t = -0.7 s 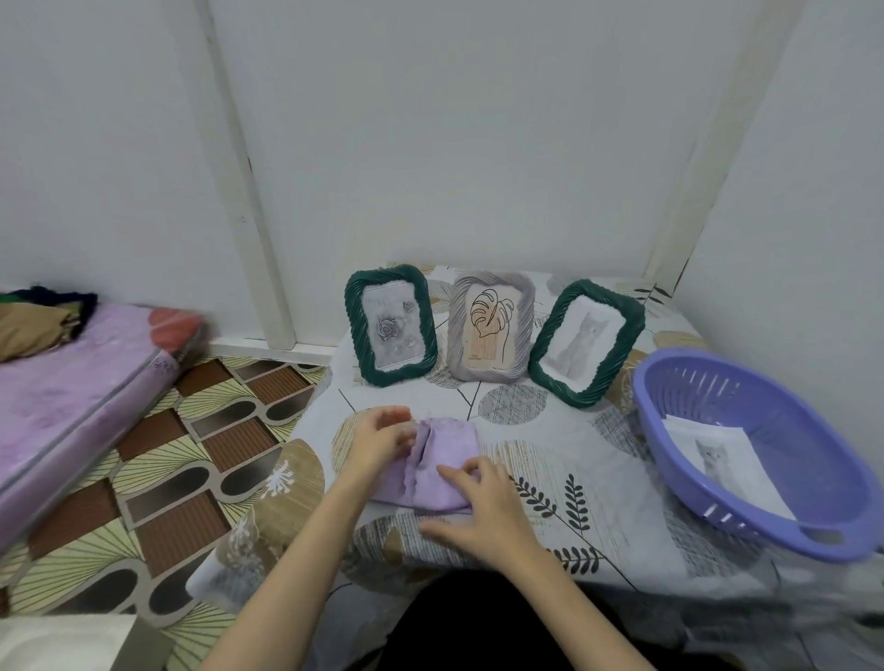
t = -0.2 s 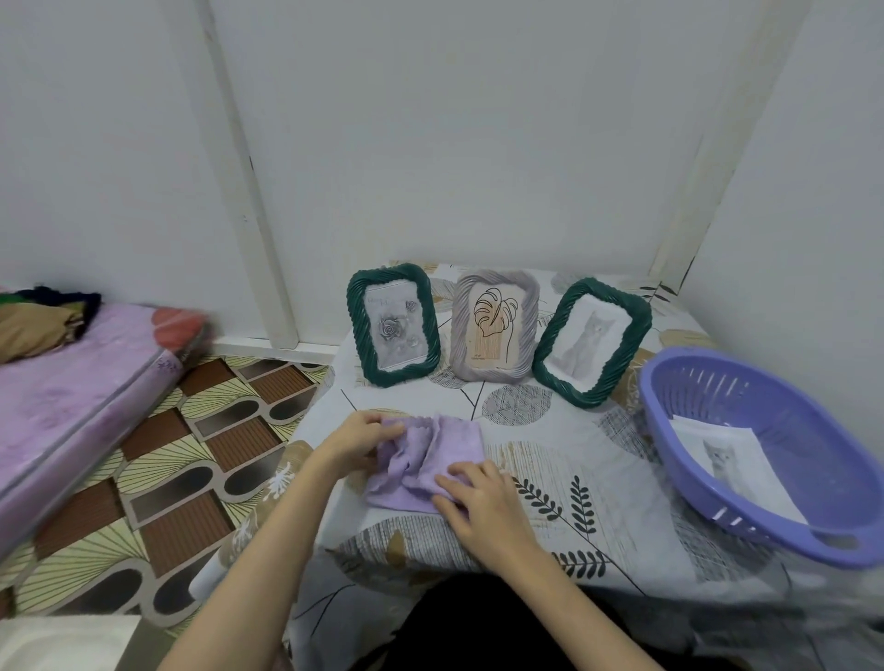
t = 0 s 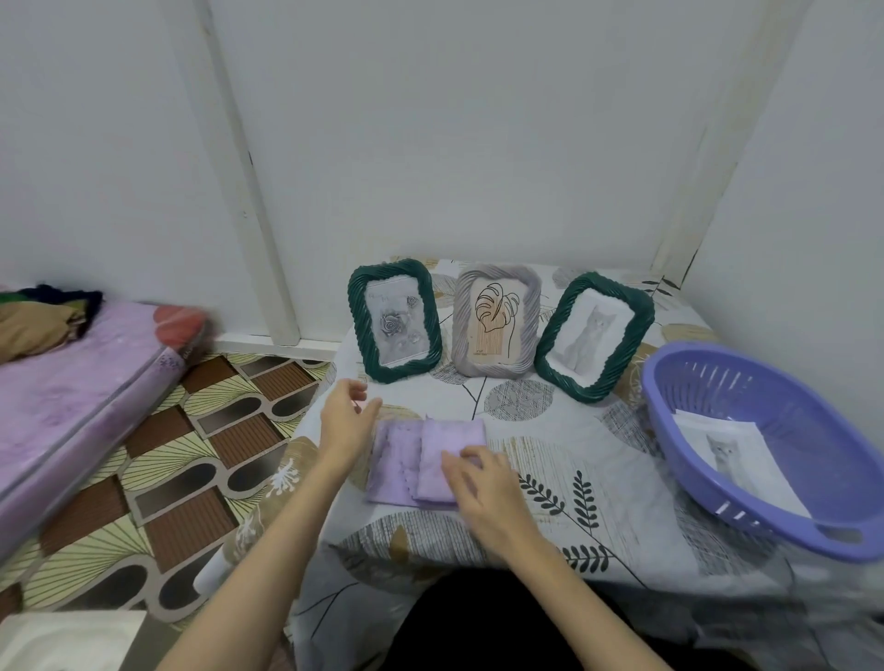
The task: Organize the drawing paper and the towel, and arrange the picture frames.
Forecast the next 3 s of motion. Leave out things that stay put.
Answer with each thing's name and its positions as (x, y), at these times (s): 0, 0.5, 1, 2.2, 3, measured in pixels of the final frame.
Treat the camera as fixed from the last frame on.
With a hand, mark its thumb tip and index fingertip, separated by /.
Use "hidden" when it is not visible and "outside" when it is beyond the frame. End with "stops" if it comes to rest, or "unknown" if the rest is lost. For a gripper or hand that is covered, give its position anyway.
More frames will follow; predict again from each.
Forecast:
lilac towel: (424, 462) (425, 460) (398, 460) (373, 469) (373, 469)
left hand: (379, 396)/(370, 389) (416, 422)/(412, 415) (383, 454)/(388, 426) (561, 383)/(548, 367) (565, 383)/(546, 346)
right hand: (441, 460)/(442, 451) (447, 435)/(459, 440) (411, 467)/(411, 440) (626, 313)/(647, 289) (647, 315)/(642, 286)

